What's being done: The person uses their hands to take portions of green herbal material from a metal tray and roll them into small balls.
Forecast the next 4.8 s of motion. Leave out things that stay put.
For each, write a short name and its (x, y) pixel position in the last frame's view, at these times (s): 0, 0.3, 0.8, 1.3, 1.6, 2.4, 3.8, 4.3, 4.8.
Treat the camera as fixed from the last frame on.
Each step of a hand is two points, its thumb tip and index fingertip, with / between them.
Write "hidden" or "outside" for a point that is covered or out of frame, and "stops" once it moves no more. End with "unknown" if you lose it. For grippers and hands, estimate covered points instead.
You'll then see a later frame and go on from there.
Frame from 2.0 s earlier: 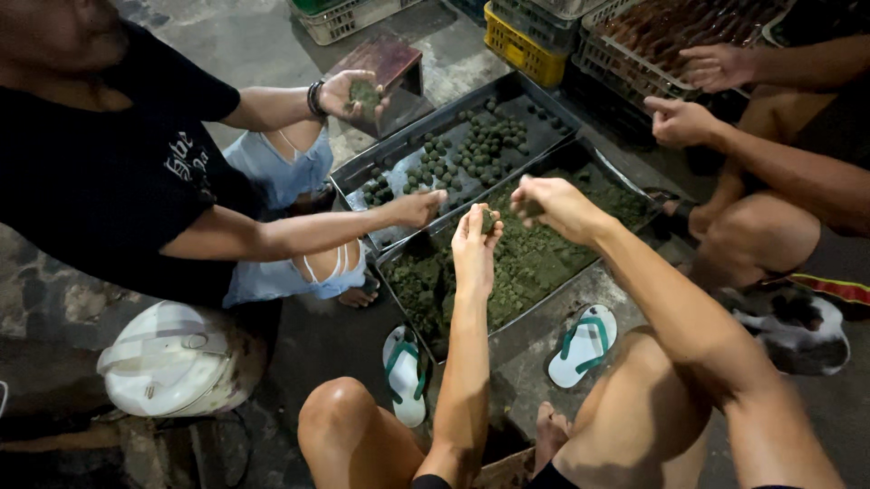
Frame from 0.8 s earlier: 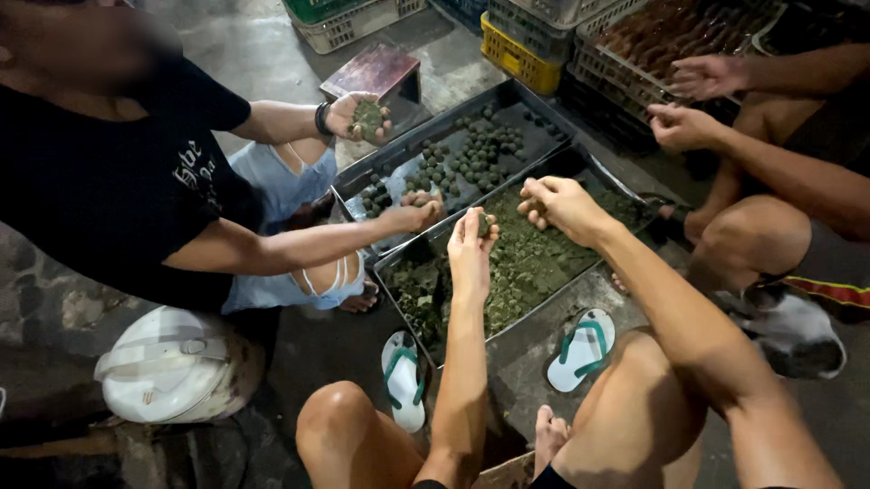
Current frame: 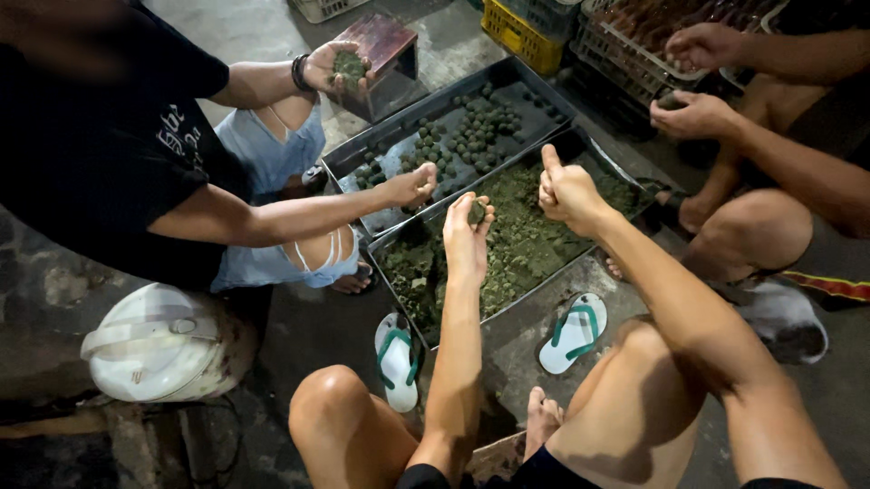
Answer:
small lump of green herbal paste: (477, 213) (476, 215) (463, 218) (476, 208) (492, 205) (493, 203) hidden hidden hidden
right hand: (548, 149)/(548, 190) (518, 183)/(519, 203) (528, 240)/(530, 243) (520, 197)/(515, 178) (503, 220)/(487, 186) (495, 215)/(488, 194) (550, 141)/(550, 177) (554, 145)/(548, 180) (554, 147)/(547, 184)

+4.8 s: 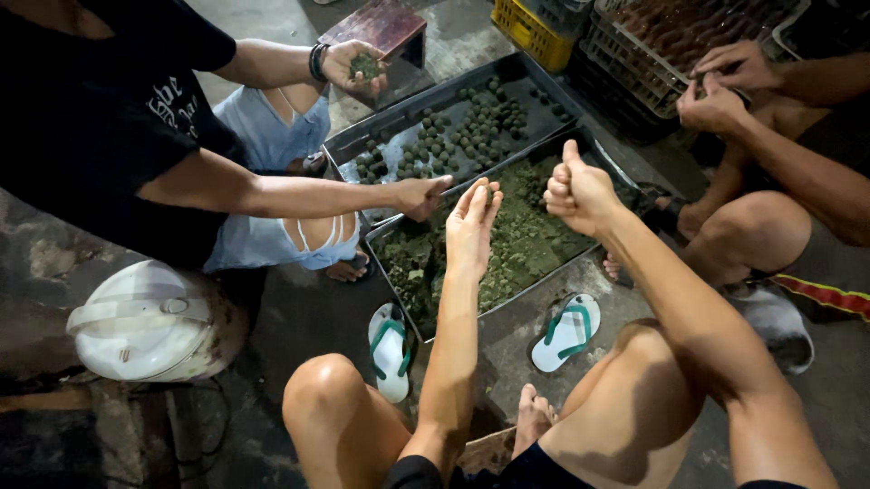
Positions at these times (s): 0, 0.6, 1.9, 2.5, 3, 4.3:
left hand: (479, 193)/(485, 182) (455, 189)/(475, 200) (480, 207)/(488, 234) (457, 273)/(458, 271) (421, 267)/(421, 256) (434, 238)/(433, 240)
right hand: (571, 140)/(561, 176) (556, 146)/(558, 190) (527, 237)/(533, 243) (528, 204)/(525, 186) (519, 233)/(518, 219) (522, 231)/(524, 221)

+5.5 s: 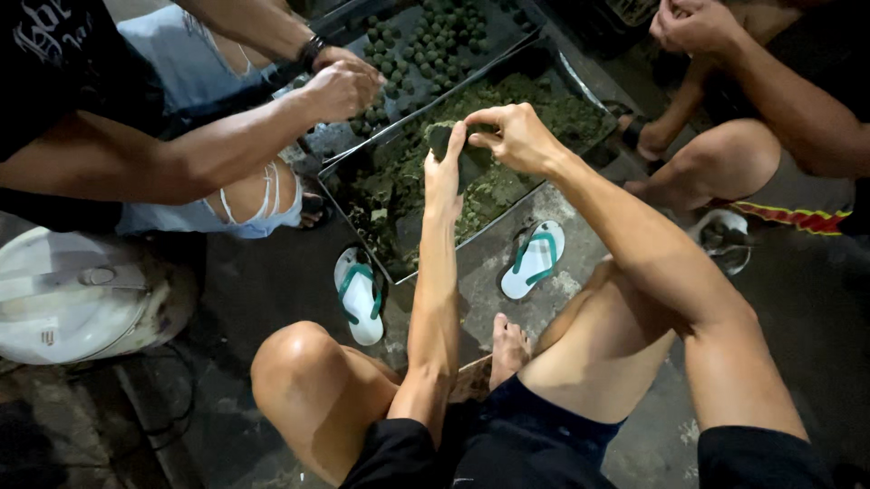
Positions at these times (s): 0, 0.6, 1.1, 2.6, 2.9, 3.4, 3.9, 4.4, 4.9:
large chunk of green herbal paste: (446, 147) (459, 163) (454, 158) (453, 163) (451, 162) (450, 162) (447, 158) stops
left hand: (457, 129)/(461, 131) (451, 134)/(459, 143) (453, 134)/(459, 143) (440, 134)/(450, 143) (439, 133)/(451, 143) (439, 132)/(448, 139) (436, 131)/(448, 139) (434, 131)/(449, 141) (415, 137)/(456, 129)
right hand: (470, 139)/(465, 120) (541, 61)/(519, 90) (524, 55)/(508, 83) (549, 44)/(533, 89) (558, 37)/(543, 90) (542, 39)/(540, 97) (532, 55)/(532, 104) (503, 156)/(518, 172) (479, 151)/(474, 135)

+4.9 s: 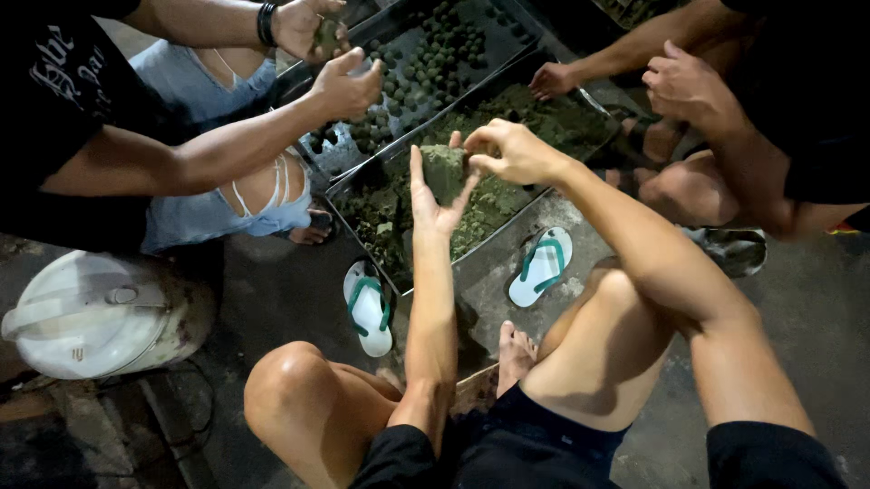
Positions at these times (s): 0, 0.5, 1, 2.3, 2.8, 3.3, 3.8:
green herbal ball: hidden hidden (475, 126) hidden hidden (519, 125) (510, 129)
left hand: (414, 148)/(454, 139) (408, 145)/(445, 142) (447, 150)/(450, 147) (476, 172)/(462, 155) stops
right hand: (477, 160)/(472, 144) (468, 159)/(456, 136) (477, 137)/(472, 122) (466, 141)/(460, 135) (548, 54)/(525, 96) (519, 71)/(508, 113) (507, 87)/(496, 129)

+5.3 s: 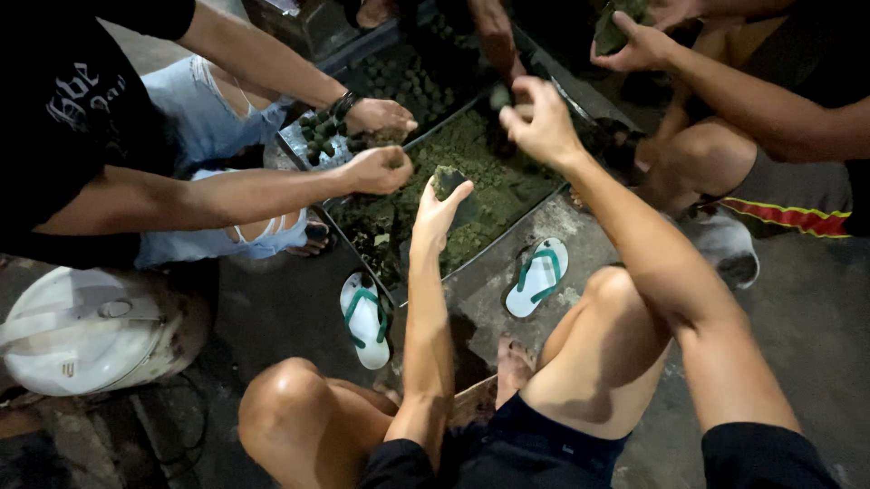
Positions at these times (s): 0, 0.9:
large chunk of green herbal paste: (453, 190) (463, 174)
right hand: (507, 120)/(515, 100) (475, 179)/(464, 154)

